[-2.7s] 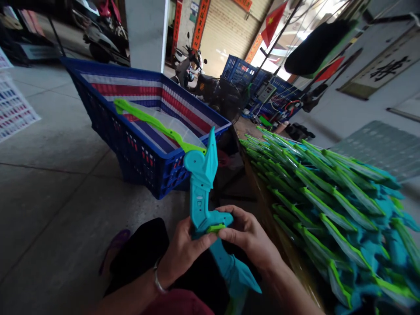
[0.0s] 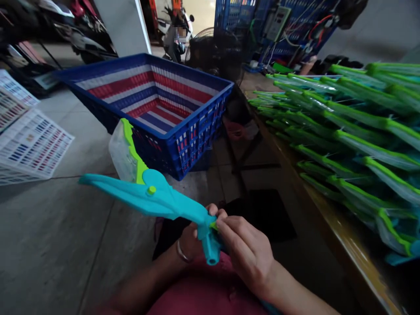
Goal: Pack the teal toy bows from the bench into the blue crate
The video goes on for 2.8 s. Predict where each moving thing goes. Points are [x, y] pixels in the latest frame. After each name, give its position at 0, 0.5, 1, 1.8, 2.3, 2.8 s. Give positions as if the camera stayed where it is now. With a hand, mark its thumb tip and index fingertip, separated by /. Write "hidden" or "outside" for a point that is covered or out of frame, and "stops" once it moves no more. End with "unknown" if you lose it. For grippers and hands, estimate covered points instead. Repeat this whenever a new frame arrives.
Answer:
small green plastic cap: [214, 226] [215, 235] [217, 232] [218, 233] [217, 229] [217, 218]
left hand: [200, 231]/[211, 217] [194, 241]/[207, 221] [194, 243]/[209, 225] unknown
right hand: [226, 241]/[213, 223] [230, 249]/[220, 234] [231, 267]/[221, 233] [230, 265]/[218, 248] [214, 272]/[217, 233] [221, 243]/[216, 223]

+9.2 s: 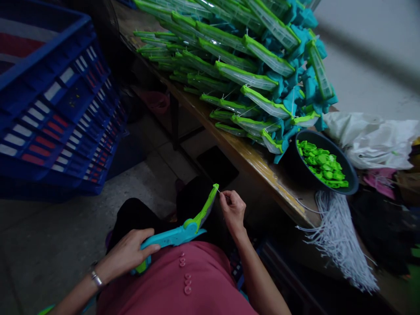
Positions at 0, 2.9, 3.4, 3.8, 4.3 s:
teal and green toy bow: [156, 242] [106, 254] [111, 268] [137, 275] [126, 273]
white bowstring: [220, 192] outside [171, 238] [92, 231] [181, 227]
left hand: [160, 242]/[149, 249] outside/[103, 269] [95, 249]/[119, 228] [100, 233]/[119, 222] [106, 230]/[116, 231]
right hand: [222, 193]/[221, 196] outside [103, 247]/[85, 249] [116, 209]/[102, 217] [112, 228]/[106, 239]

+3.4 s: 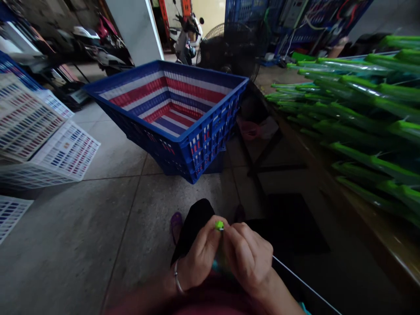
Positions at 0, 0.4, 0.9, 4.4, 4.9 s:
teal and green toy bow: [220, 254] [242, 280] [235, 270] hidden hidden
white bowstring: [299, 280] [250, 225] [316, 279] hidden hidden
left hand: [216, 231]/[227, 226] [225, 223]/[232, 221] [228, 223]/[231, 228] unknown
right hand: [226, 235]/[221, 228] [268, 220]/[264, 221] [238, 226]/[235, 232] unknown

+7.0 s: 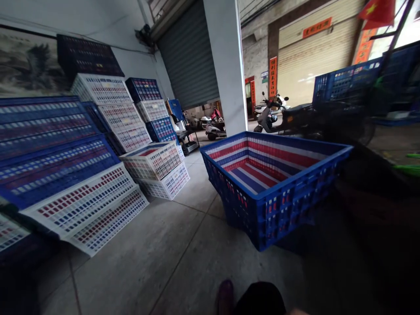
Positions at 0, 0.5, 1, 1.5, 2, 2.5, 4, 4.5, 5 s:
teal and green toy bow: hidden hidden outside outside outside outside hidden hidden [275, 126]
blue crate with striped lining: [266, 179] [266, 179] [266, 179] [266, 179] [266, 179] [266, 179] [250, 176] [234, 177] [234, 177]
small green plastic cap: hidden hidden hidden hidden hidden outside hidden hidden [270, 130]

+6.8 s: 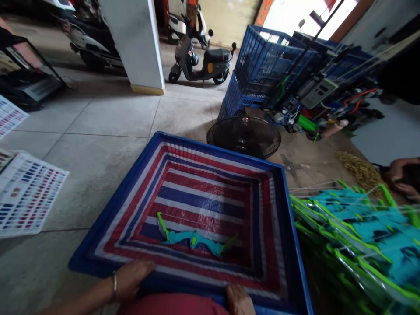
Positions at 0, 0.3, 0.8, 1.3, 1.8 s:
blue crate with striped lining: [197, 223] [198, 209] [183, 208] [255, 212] [255, 212]
right hand: [230, 297]/[225, 297] [227, 300]/[222, 296] [216, 291]/[217, 292] outside outside

